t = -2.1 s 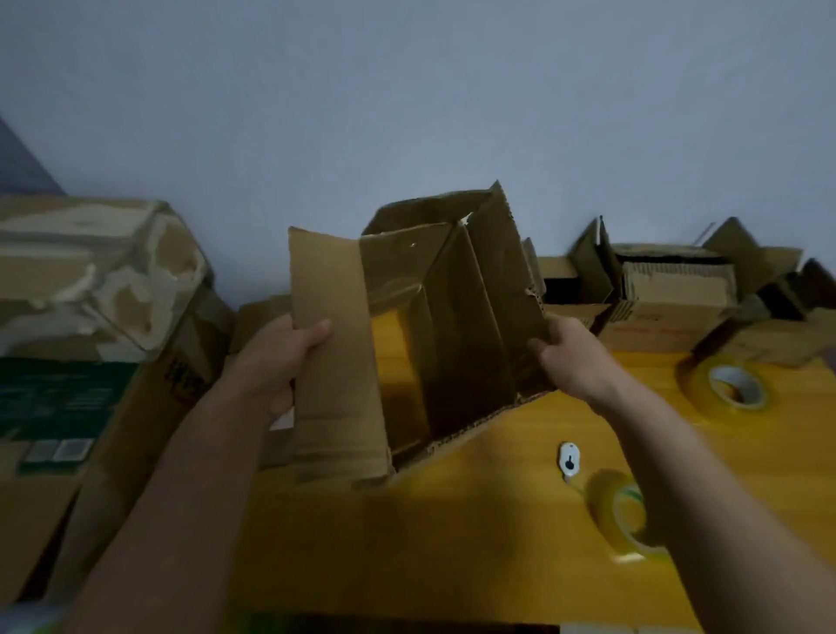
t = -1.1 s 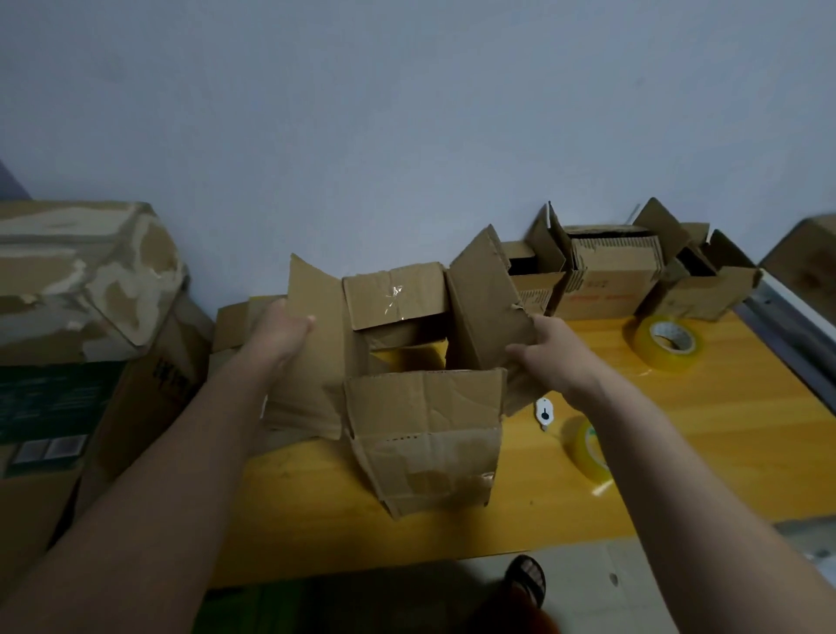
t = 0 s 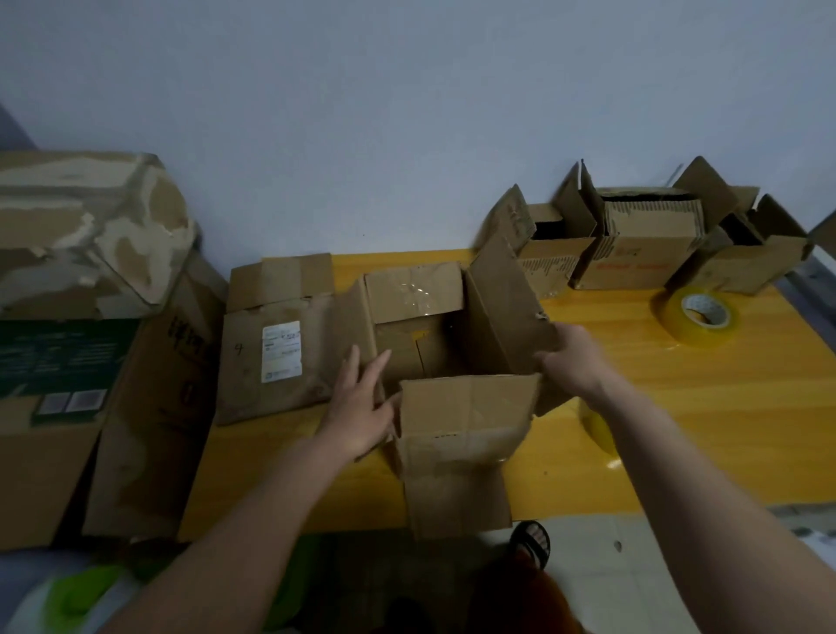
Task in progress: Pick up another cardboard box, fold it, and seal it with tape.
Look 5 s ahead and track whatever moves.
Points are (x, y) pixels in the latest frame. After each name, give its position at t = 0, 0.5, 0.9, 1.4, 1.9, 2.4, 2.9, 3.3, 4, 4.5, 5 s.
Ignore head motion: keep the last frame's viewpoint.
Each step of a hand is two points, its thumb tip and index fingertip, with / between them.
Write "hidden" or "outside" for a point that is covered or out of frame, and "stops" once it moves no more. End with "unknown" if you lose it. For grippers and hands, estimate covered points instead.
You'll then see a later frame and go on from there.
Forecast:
brown cardboard box: (441, 375) (431, 379) (428, 380) (427, 380) (437, 378) (439, 373) (444, 370) (457, 348) (480, 326) (468, 327) (479, 317)
left hand: (396, 400)/(389, 347) (380, 402)/(375, 348) (373, 395)/(348, 347) (327, 382)/(281, 364) (396, 424)/(389, 357) (436, 446)/(405, 375) (421, 425)/(442, 372) (495, 414)/(488, 354) (401, 292)/(396, 283) (386, 324)/(372, 316) (408, 328)/(400, 335)
right hand: (537, 355)/(528, 343) (535, 363)/(544, 325) (488, 412)/(504, 394) (467, 396)/(491, 347) (454, 402)/(486, 341) (497, 350)/(497, 318) (470, 388)/(491, 354) (514, 347)/(521, 332) (542, 331)/(540, 318) (539, 318)/(580, 283) (548, 301)/(559, 284)

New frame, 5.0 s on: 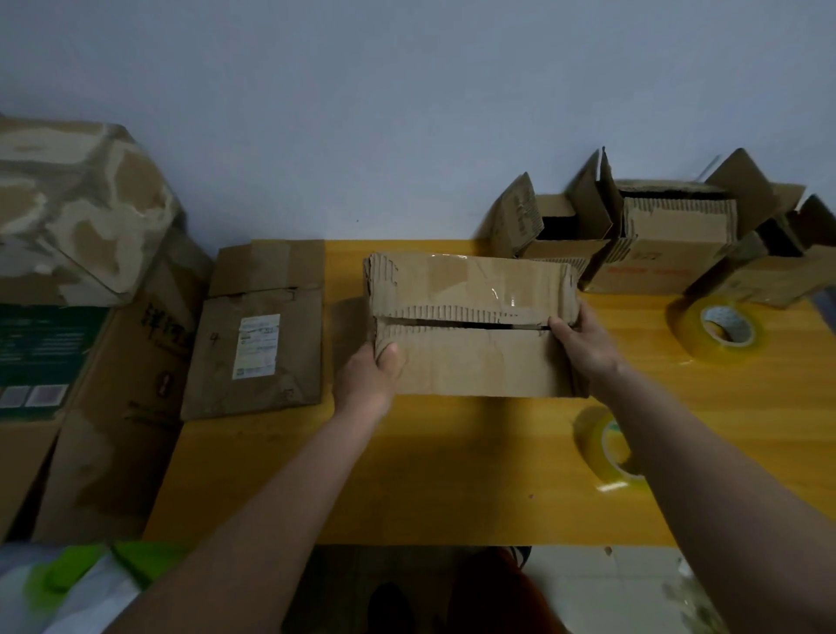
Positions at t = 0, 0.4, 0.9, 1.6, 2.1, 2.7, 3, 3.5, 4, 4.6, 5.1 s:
brown cardboard box: (470, 327) (452, 322) (450, 314) stops
yellow tape roll with green core: (618, 447) (618, 447) (623, 447) (630, 447) (603, 367) (505, 252) (466, 255) (462, 242) (447, 242) (452, 232) (489, 226)
left hand: (387, 340)/(381, 343) (366, 319)/(337, 277) (448, 304)/(425, 266) (501, 351)/(464, 281) (511, 334)/(469, 282) (470, 271)/(475, 247) (427, 251)/(433, 252) (343, 260)/(346, 261) (327, 269)/(325, 267) (337, 261)/(317, 262) (412, 261)/(391, 245)
right hand: (548, 315)/(563, 295) (543, 294)/(554, 293) (553, 291)/(543, 301) (590, 434)/(617, 434) (600, 383)/(600, 372) (501, 256)/(491, 246) (460, 291)/(460, 241) (490, 266)/(490, 232) (485, 261)/(486, 229) (482, 261)/(485, 216) (515, 257)/(526, 223)

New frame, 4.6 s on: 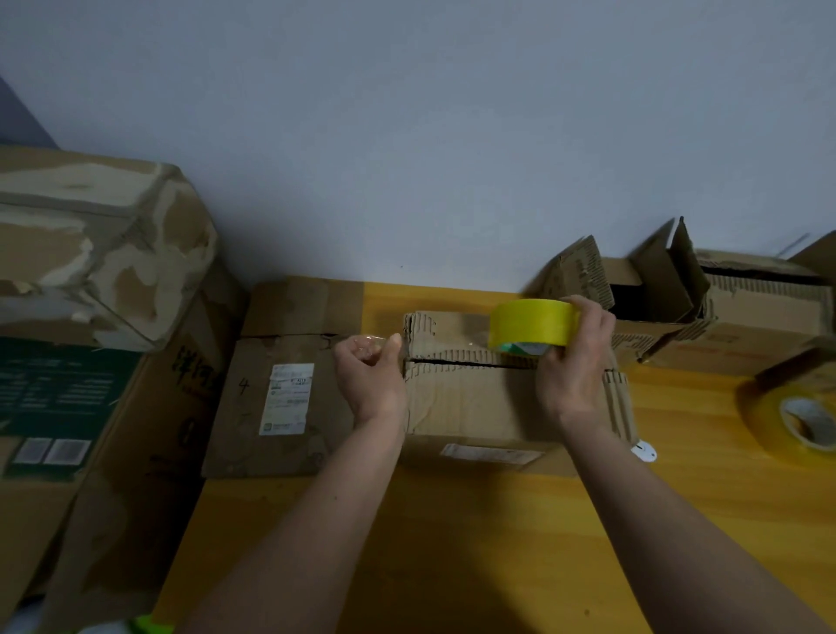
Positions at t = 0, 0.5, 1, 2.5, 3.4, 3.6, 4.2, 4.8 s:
yellow tape roll with green core: (534, 327) (569, 315) (576, 331) (586, 342) (696, 353) (678, 355) (725, 341) (718, 333)
left hand: (394, 336)/(374, 339) (482, 351)/(460, 331) (514, 405)/(453, 373) (535, 339)/(533, 296) (616, 322)/(608, 303) (656, 320)/(648, 323) (701, 352)/(740, 328) (695, 353)/(712, 330)
right hand: (556, 350)/(564, 302) (594, 348)/(609, 311) (601, 360)/(616, 321) (594, 387)/(597, 349) (701, 359)/(675, 353) (691, 378)/(670, 363) (718, 334)/(696, 341) (727, 334)/(703, 344)

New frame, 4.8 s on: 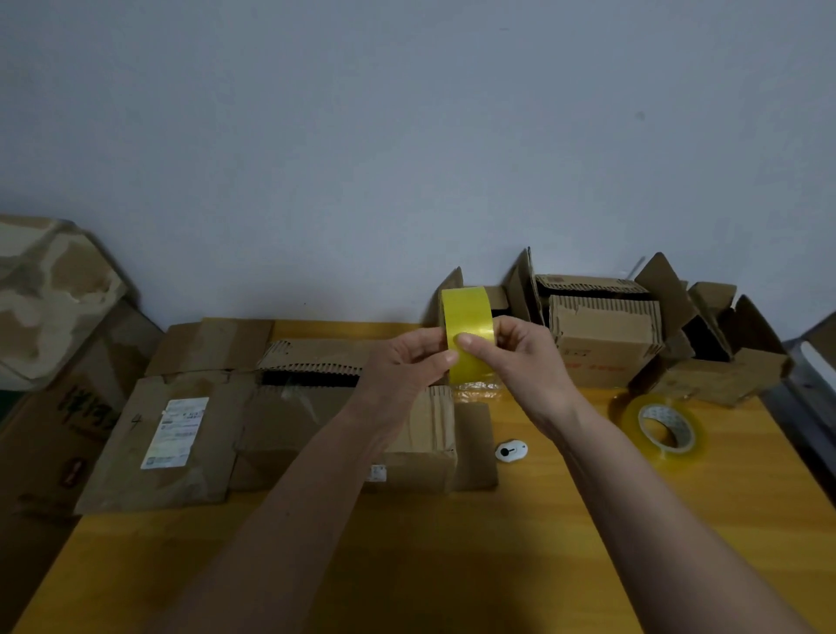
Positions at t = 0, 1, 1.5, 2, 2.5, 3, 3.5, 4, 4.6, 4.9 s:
left hand: (452, 354)/(464, 333) (453, 347)/(457, 330) (459, 345)/(458, 329) (456, 344)/(457, 328) (458, 344)/(457, 331) (454, 334)/(452, 323) (459, 334)/(453, 321) (468, 347)/(466, 336) (457, 348)/(451, 335) (458, 348)/(451, 336)
right hand: (460, 334)/(467, 347) (480, 320)/(457, 333) (483, 326)/(463, 340) (492, 334)/(457, 328) (485, 328)/(460, 339) (485, 319)/(468, 346) (492, 323)/(476, 345) (502, 332)/(493, 355) (488, 332)/(469, 362) (490, 340)/(474, 327)

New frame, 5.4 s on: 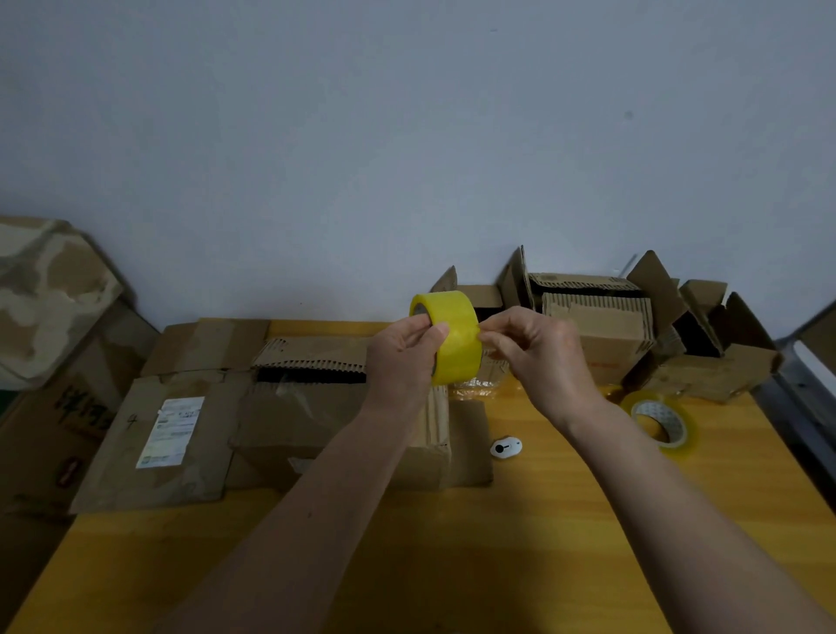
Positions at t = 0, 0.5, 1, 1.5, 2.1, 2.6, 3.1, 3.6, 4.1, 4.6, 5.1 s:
yellow tape roll with green core: (447, 337) (445, 337) (449, 335) (458, 327) (454, 325) (460, 324) (445, 314) (450, 312) (448, 316) (468, 332) (467, 338)
left hand: (441, 324)/(428, 312) (448, 323)/(437, 310) (448, 327)/(434, 317) (463, 338)/(456, 321) (466, 336)/(454, 321) (459, 327)/(454, 312) (469, 331)/(450, 317) (466, 321)/(446, 308) (463, 326)/(444, 313) (445, 313)/(454, 313) (487, 323)/(484, 320)
right hand: (482, 336)/(476, 328) (484, 333)/(489, 340) (482, 320)/(476, 319) (495, 319)/(492, 326) (492, 322)/(493, 325) (497, 314)/(497, 312) (491, 313)/(491, 319) (506, 306)/(500, 308) (494, 308)/(488, 308) (471, 335)/(471, 333) (509, 328)/(482, 340)

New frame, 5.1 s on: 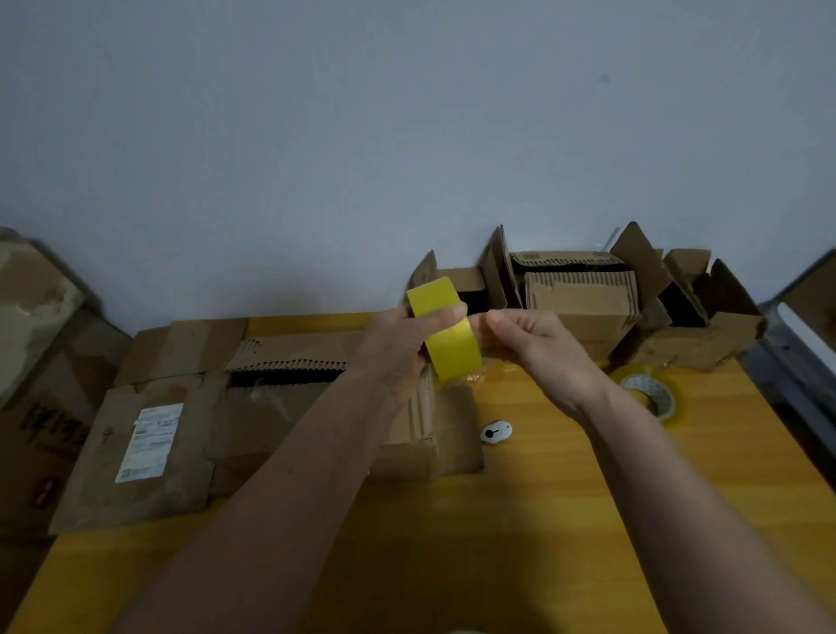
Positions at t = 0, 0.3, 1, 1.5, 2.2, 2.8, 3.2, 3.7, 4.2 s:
yellow tape roll with green core: (444, 329) (458, 350) (469, 357) (472, 332) (459, 305) (463, 306) (472, 307) (478, 304) (483, 332)
small white box cutter: (495, 431) (495, 431) (513, 428) (523, 336) (499, 311) (504, 316) (511, 316) (516, 308) (540, 277)
left hand: (464, 313)/(462, 309) (486, 327)/(476, 328) (478, 329)/(477, 332) (480, 318)/(482, 311) (467, 297)/(481, 295) (465, 296)/(482, 296) (473, 297)/(496, 298) (478, 294)/(506, 298) (489, 322)/(499, 323)
right hand: (488, 316)/(460, 331) (511, 405)/(500, 402) (506, 432)/(502, 434) (521, 336)/(513, 311) (490, 307)/(499, 300) (494, 311)/(504, 303) (499, 311)/(512, 303) (501, 301)/(519, 292) (527, 270)/(546, 264)

